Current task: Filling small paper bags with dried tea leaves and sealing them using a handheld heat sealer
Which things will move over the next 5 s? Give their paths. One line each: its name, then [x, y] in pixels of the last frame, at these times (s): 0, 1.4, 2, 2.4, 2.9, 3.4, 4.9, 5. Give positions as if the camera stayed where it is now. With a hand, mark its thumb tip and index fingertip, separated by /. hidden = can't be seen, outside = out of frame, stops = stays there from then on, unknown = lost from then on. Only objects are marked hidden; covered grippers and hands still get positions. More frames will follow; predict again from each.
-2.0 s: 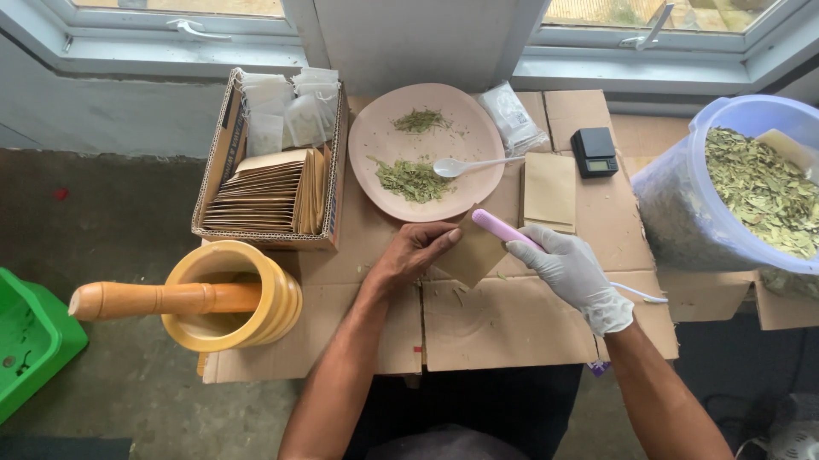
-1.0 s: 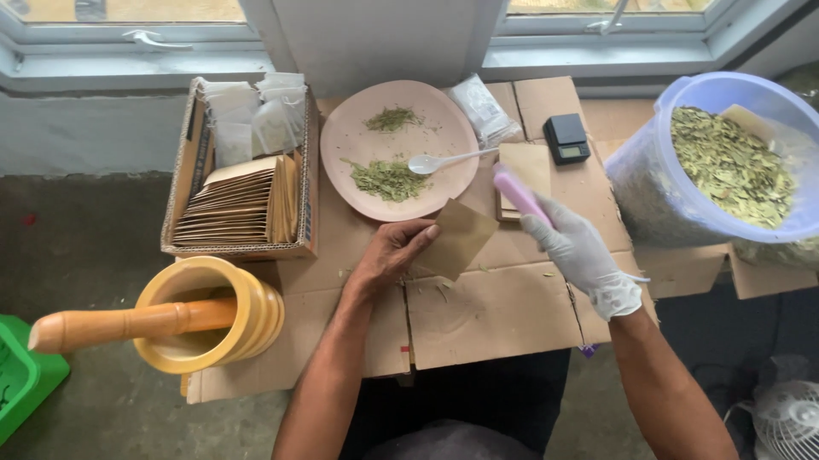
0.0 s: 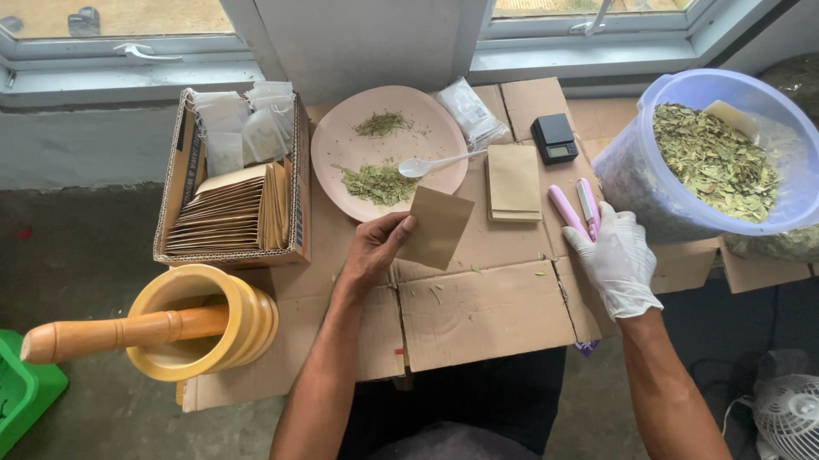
small brown paper bag: [434, 227] [447, 227] [353, 139] [210, 124] [230, 161] [233, 174] [247, 186] [247, 187]
left hand: [416, 220]/[427, 216] [433, 245]/[446, 222] [320, 116]/[328, 116] [173, 99]/[185, 103] [206, 142]/[216, 143] [217, 178]/[218, 173] [265, 177]/[263, 185] [260, 183]/[256, 189]
right hand: [566, 230]/[603, 208] [456, 231]/[455, 223] [502, 193]/[499, 170] [543, 213]/[537, 197] [543, 219]/[536, 204] [537, 222]/[534, 206] [521, 250]/[517, 234] [522, 251]/[516, 236]

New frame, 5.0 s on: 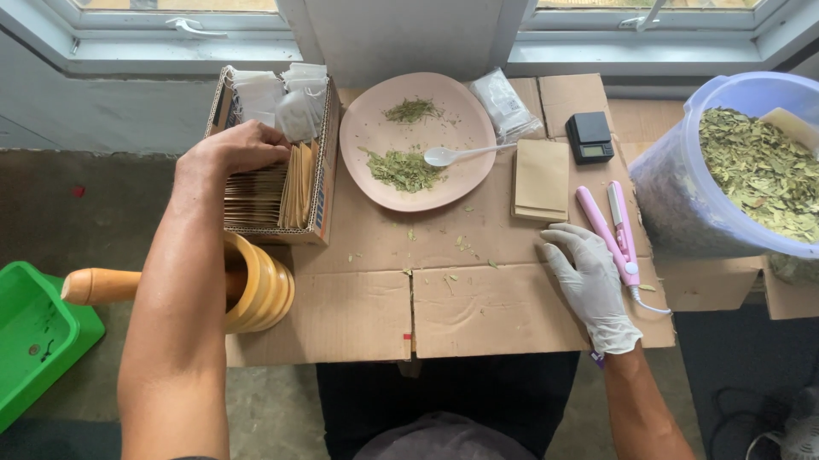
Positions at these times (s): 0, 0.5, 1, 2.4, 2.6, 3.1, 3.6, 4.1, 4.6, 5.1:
small brown paper bag: [276, 157] [273, 158] [255, 155] stops
left hand: [290, 157]/[286, 163] [290, 140]/[294, 150] [277, 91]/[276, 118] [462, 221]/[447, 238] [462, 220]/[447, 236] [456, 223]/[441, 238] [380, 106]/[389, 113] [278, 103]/[275, 101] [286, 113]/[283, 103] [283, 101]/[274, 95]
right hand: [544, 247]/[540, 232] [543, 245]/[540, 231] [545, 244]/[544, 231] [475, 215]/[467, 210] [476, 214]/[468, 210] [475, 215]/[466, 211] [479, 216]/[469, 216] [477, 213]/[469, 210] [478, 215]/[470, 211] [480, 219]/[470, 217]

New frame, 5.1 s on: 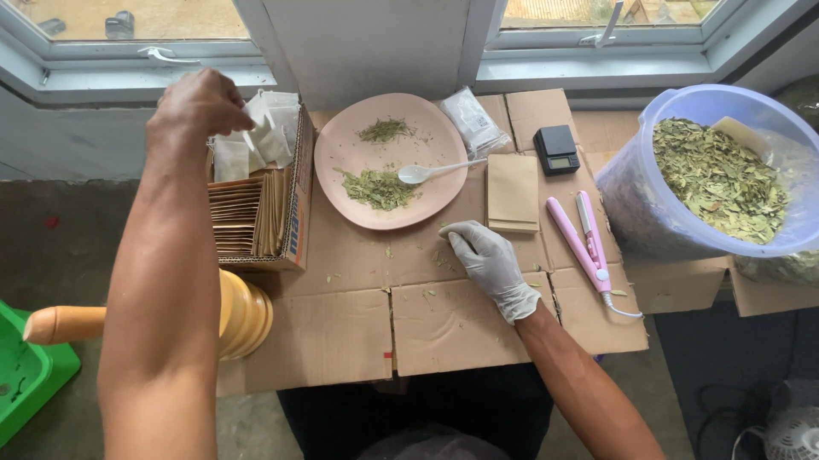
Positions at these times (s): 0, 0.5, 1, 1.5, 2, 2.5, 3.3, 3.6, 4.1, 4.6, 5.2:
pink handheld heat sealer: [586, 245] [586, 245] [586, 245] [586, 245] [586, 245] [586, 245] [583, 241] [585, 239] [541, 242] [486, 242] [479, 242]
white tea bag with string: [250, 141] [384, 167] [429, 235] [424, 239] [430, 244] [445, 240] [423, 214] [416, 210] [438, 227] [456, 240] [450, 246]
left hand: [254, 128]/[244, 122] [386, 165]/[396, 147] [429, 181]/[445, 216] [411, 209]/[411, 230] [410, 238]/[414, 234] [392, 217]/[400, 234] [373, 195]/[388, 204] [370, 188]/[382, 201] [398, 189]/[407, 205] [419, 207]/[426, 220] [417, 205]/[425, 221]
right hand: [452, 235]/[443, 234] [439, 241]/[458, 205] [425, 243]/[427, 219] [430, 224]/[430, 221] [437, 224]/[435, 216] [461, 217]/[462, 212] [561, 247]/[612, 220] [566, 253]/[600, 234] [542, 255]/[558, 213] [470, 266]/[480, 227] [465, 263]/[474, 229]

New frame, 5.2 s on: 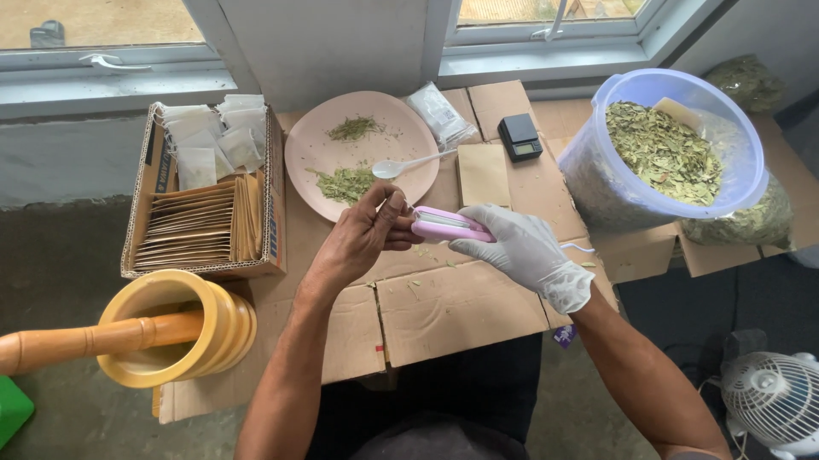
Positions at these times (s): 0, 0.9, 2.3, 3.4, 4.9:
pink handheld heat sealer: [461, 227] [460, 230] [456, 232] [455, 235] [449, 240]
white tea bag with string: [436, 230] [434, 240] [432, 243] stops
right hand: [450, 247]/[455, 215] [450, 246]/[453, 218] [444, 248]/[448, 222] [443, 249]/[444, 227] [438, 246]/[439, 242]

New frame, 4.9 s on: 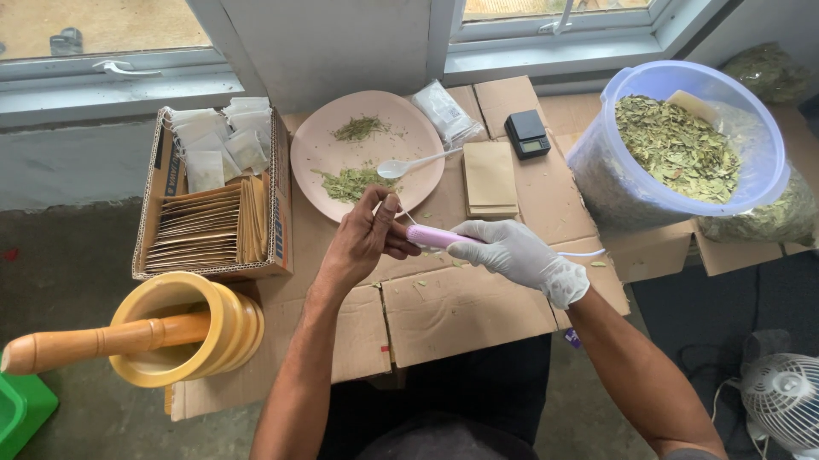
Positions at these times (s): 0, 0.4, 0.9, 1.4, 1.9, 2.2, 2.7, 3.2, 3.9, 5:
pink handheld heat sealer: [453, 240] [452, 240] [455, 229] [454, 226] [454, 225] [454, 224] [453, 230] [451, 237] [452, 238] [485, 211]
white tea bag with string: [431, 249] [430, 250] [429, 239] [427, 238] [427, 237] [427, 236] [428, 240] [428, 245] [428, 246] [423, 226]
left hand: [395, 194]/[400, 209] [395, 195]/[400, 210] [388, 191]/[395, 206] [388, 193]/[395, 208] [385, 193]/[394, 206] [385, 191]/[393, 204] [387, 191]/[394, 204] [392, 193]/[397, 207] [393, 193]/[397, 209] [378, 189]/[386, 205]
right hand: [442, 247]/[444, 242] [445, 245]/[446, 243] [448, 245]/[452, 215] [450, 242]/[452, 215] [450, 239]/[452, 215] [448, 239]/[451, 215] [444, 245]/[448, 221] [441, 246]/[442, 239] [445, 246]/[445, 242] [473, 232]/[481, 186]

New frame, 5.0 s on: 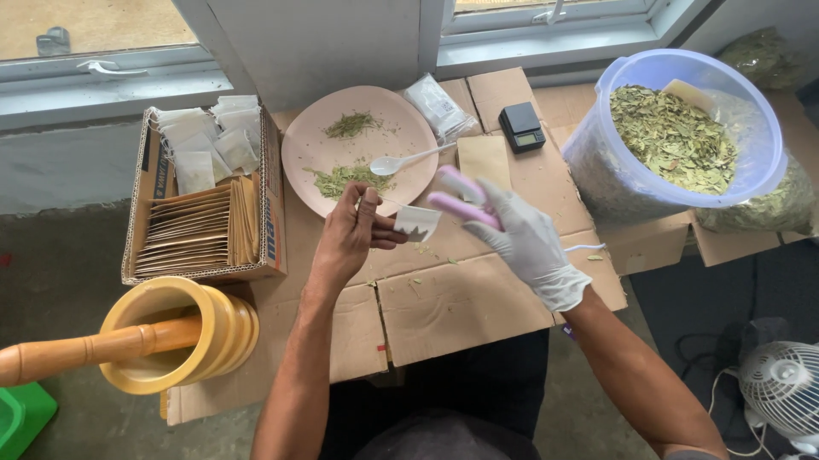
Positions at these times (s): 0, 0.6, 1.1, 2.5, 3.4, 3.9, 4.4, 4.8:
pink handheld heat sealer: [479, 207] [555, 197] [550, 199] [557, 205] stops
white tea bag with string: [417, 224] [410, 222] [407, 221] [429, 233] [413, 254] [420, 259] [464, 195] [440, 215]
small brown paper bag: [485, 160] [485, 160] [485, 160] [446, 188] [397, 274] [403, 284] [381, 245] [384, 238]
left hand: [370, 187]/[379, 203] [358, 187]/[367, 200] [355, 190]/[364, 201] [388, 193]/[395, 208] [366, 185]/[369, 185] [400, 258]/[406, 248] [373, 247]/[370, 232] [376, 239]/[377, 207]
right hand: [468, 228]/[476, 181] [539, 210]/[570, 179] [534, 213]/[568, 171] [474, 177]/[467, 136] [417, 251]/[413, 240] [419, 253]/[417, 244] [462, 189]/[457, 145] [434, 208]/[425, 195]

